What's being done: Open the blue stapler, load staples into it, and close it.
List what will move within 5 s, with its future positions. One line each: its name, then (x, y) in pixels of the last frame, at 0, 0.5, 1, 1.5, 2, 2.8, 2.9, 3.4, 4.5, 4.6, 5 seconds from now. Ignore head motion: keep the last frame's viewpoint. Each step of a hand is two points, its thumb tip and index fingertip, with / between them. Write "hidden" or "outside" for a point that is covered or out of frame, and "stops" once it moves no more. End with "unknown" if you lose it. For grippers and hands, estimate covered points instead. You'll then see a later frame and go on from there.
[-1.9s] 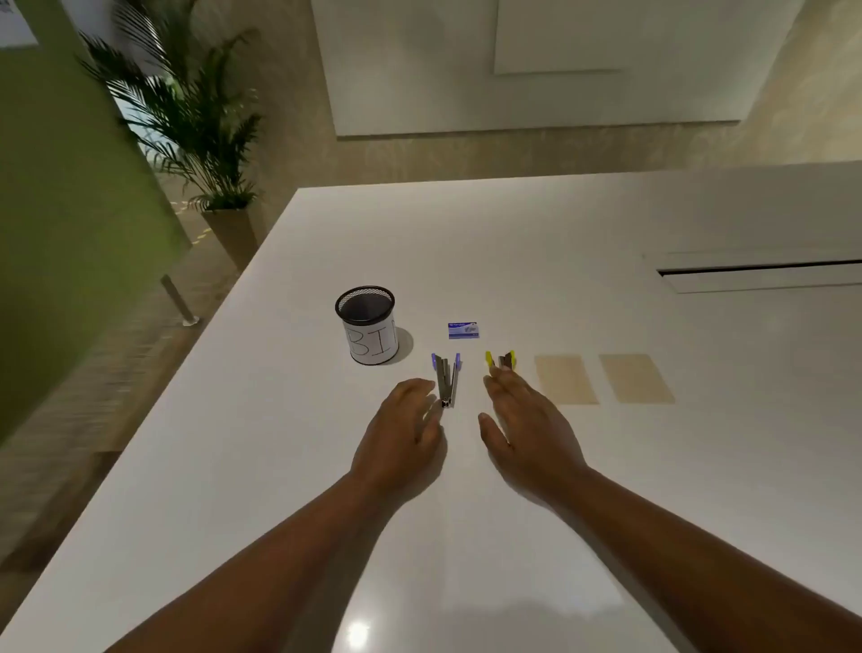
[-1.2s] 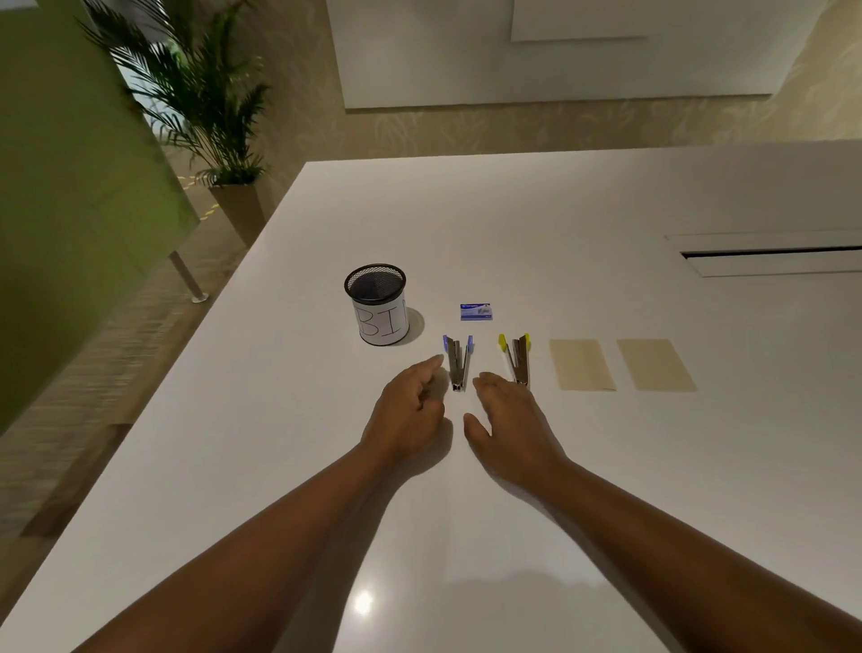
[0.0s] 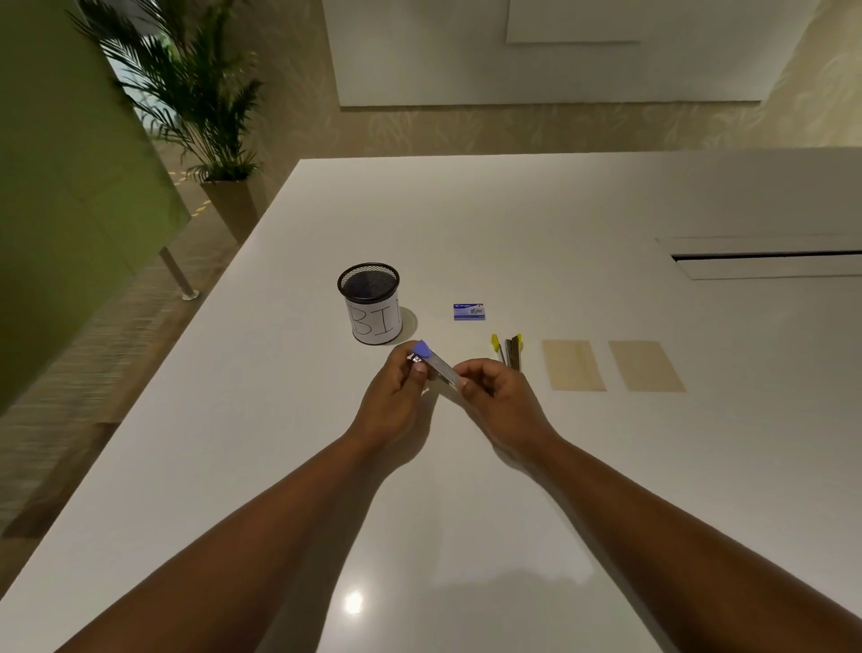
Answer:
blue stapler: (439, 366) (443, 373) (447, 374) (458, 384) (446, 384) (460, 394) (459, 395) (455, 385) (464, 413) stops
left hand: (425, 364)/(428, 349) (423, 367)/(427, 387) (426, 368)/(430, 386) (428, 362)/(428, 387) (410, 359)/(422, 360) (439, 352)/(447, 367) (438, 356)/(444, 373) (439, 356)/(449, 360) (441, 357)/(452, 356) (441, 358)/(453, 357) (449, 354)/(452, 359)
right hand: (457, 382)/(449, 377) (445, 372)/(455, 396) (451, 371)/(454, 394) (464, 356)/(465, 378) (454, 387)/(462, 386) (467, 419)/(461, 412) (465, 423)/(459, 406) (456, 432)/(459, 396) (462, 400)/(447, 351) (463, 400)/(448, 357) (465, 400)/(459, 375)

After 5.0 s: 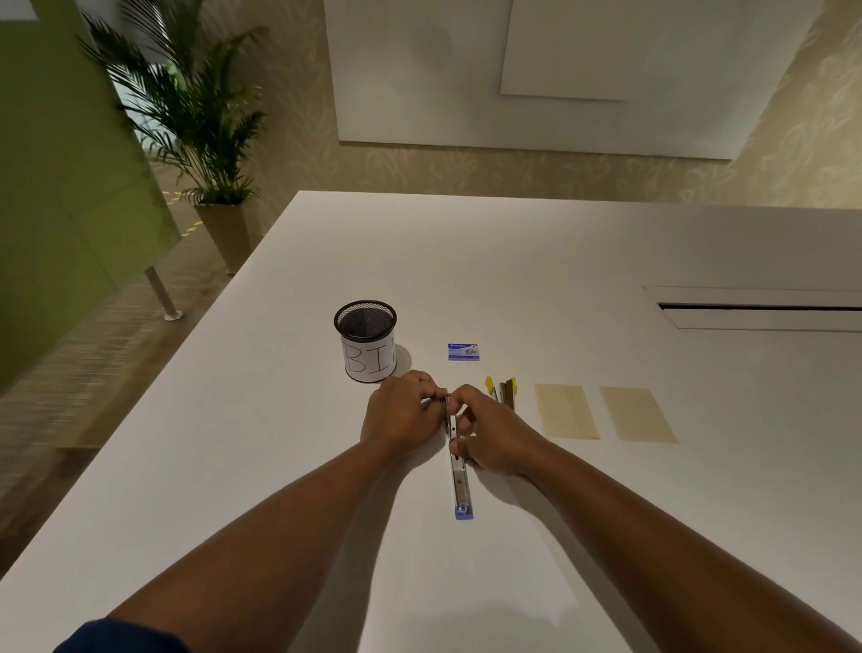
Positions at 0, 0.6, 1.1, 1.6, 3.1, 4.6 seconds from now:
left hand: (443, 395)/(446, 400) (452, 394)/(451, 401) (433, 379)/(437, 376) (462, 346)/(455, 326) (464, 357)/(463, 347) (462, 356)/(460, 345)
right hand: (460, 445)/(454, 419) (455, 443)/(440, 418) (483, 382)/(472, 363) (494, 352)/(488, 347) (491, 354)/(480, 345) (483, 351)/(480, 351)

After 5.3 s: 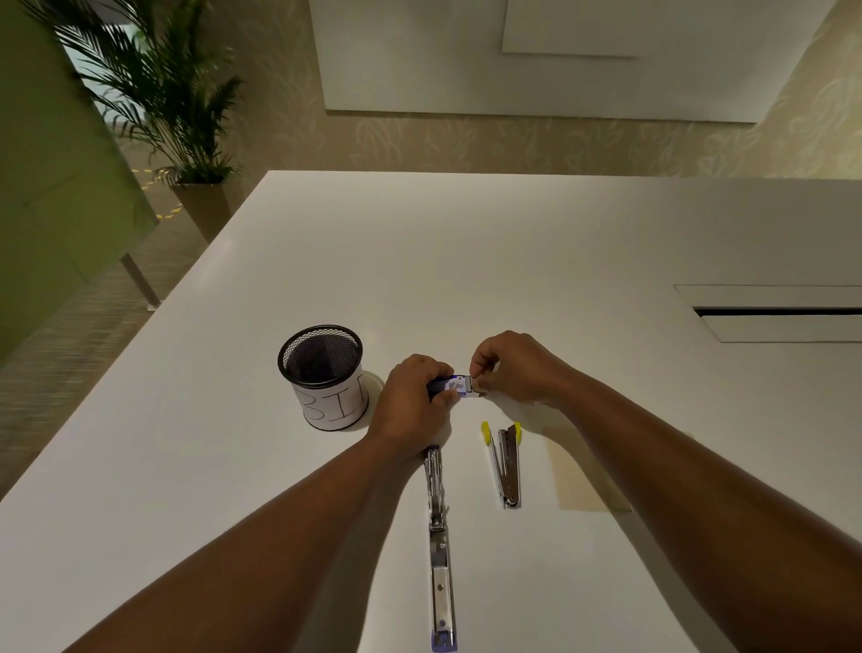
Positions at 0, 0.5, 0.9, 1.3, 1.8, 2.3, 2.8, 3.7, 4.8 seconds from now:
right hand: (478, 382)/(477, 381) (478, 380)/(476, 382) (481, 379)/(479, 387) (481, 388)/(476, 391) (480, 398)/(476, 396) (465, 402)/(460, 391) (490, 387)/(473, 387) (473, 388)/(471, 387) (467, 413)/(482, 412)

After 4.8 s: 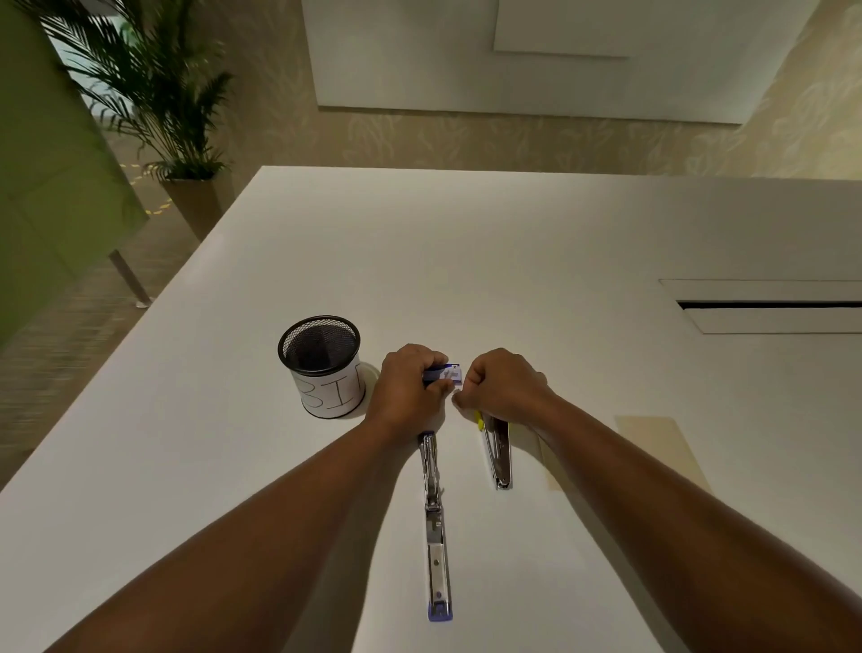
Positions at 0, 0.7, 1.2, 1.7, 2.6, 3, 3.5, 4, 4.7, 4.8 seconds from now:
short strip of staples: (457, 396) (463, 392) (449, 420) (425, 490) (424, 481) (425, 480) (428, 481) hidden hidden hidden
left hand: (449, 381)/(446, 362) (438, 376)/(450, 371) (431, 410)/(436, 401) (415, 441)/(426, 439) (421, 460)/(431, 464) (420, 464)/(430, 458) (421, 458)/(427, 442) (415, 450)/(424, 448) stops
right hand: (460, 401)/(476, 400) (463, 392)/(473, 395) (448, 433)/(451, 424) (421, 502)/(425, 498) (423, 494)/(426, 494) (422, 492)/(427, 494) (425, 497)/(432, 502) (437, 487)/(425, 485) (434, 471)/(435, 483) (434, 471)/(436, 493)

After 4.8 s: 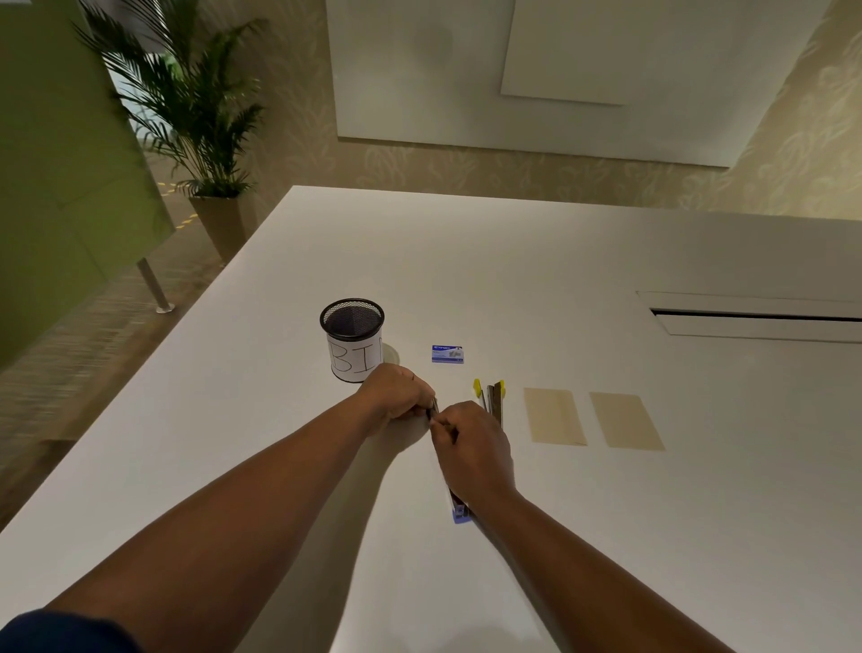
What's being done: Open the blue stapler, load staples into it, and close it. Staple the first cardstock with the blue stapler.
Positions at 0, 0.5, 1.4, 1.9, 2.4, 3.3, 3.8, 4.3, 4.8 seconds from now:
blue stapler: (443, 459) (442, 446) (452, 439) (448, 435) (453, 434) (453, 440) (452, 443) (453, 443) (600, 414)
left hand: (423, 406)/(430, 404) (428, 406)/(432, 403) (419, 392)/(419, 374) (420, 392)/(427, 378) (430, 398)/(437, 380) (449, 385)/(458, 416) (429, 380)/(447, 424) (430, 384)/(457, 419) (538, 414)/(536, 400)
right hand: (440, 419)/(441, 436) (428, 439)/(442, 397) (457, 462)/(470, 467) (458, 467)/(459, 453) (465, 440)/(484, 418) (441, 446)/(463, 404) (440, 447)/(451, 448) (442, 454)/(451, 432) (585, 424)/(592, 435)

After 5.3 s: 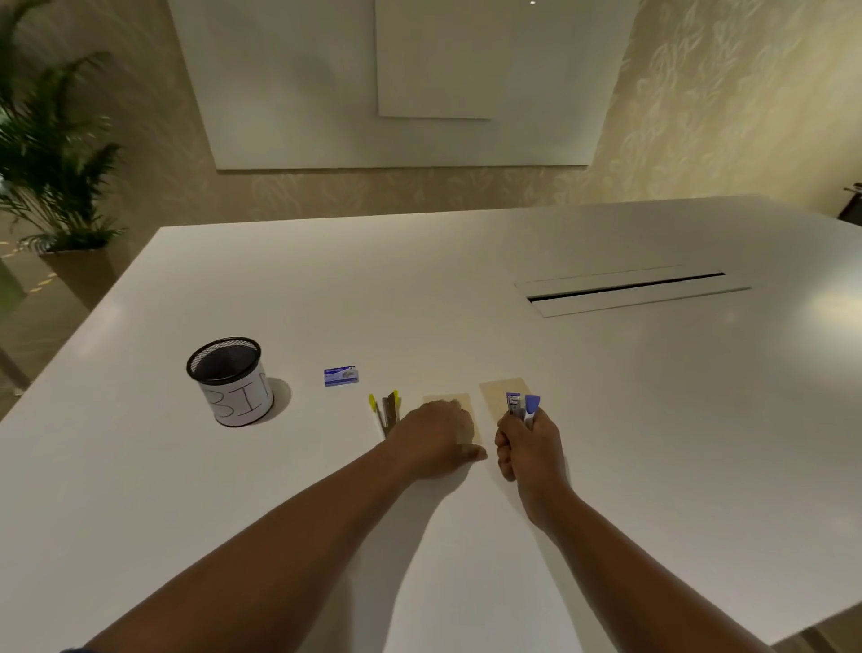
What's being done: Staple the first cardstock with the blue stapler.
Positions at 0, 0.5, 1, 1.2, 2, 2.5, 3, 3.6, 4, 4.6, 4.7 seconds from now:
blue stapler: (523, 411) (529, 414) (481, 391) (449, 386) (431, 391) (406, 399) (381, 427) (395, 406) (415, 390) stops
tan cardstock piece: (455, 413) (468, 421) (430, 398) (391, 398) (362, 408) (361, 437) (352, 433) (368, 427) stops
left hand: (486, 450)/(462, 437) (479, 421)/(468, 427) (431, 415)/(422, 375) (402, 407)/(367, 352) (343, 398)/(341, 387) (350, 414)/(351, 424) (342, 413)/(341, 409) (357, 397)/(355, 396) (359, 398)/(359, 394) stops
right hand: (506, 424)/(508, 428) (500, 419)/(501, 425) (437, 405)/(458, 408) (408, 404)/(428, 403) (385, 402)/(394, 401) (378, 409)/(398, 423) (370, 430)/(362, 430) (372, 405)/(378, 416) (376, 396)/(374, 399) (378, 389)/(375, 398) (379, 389)/(376, 397)

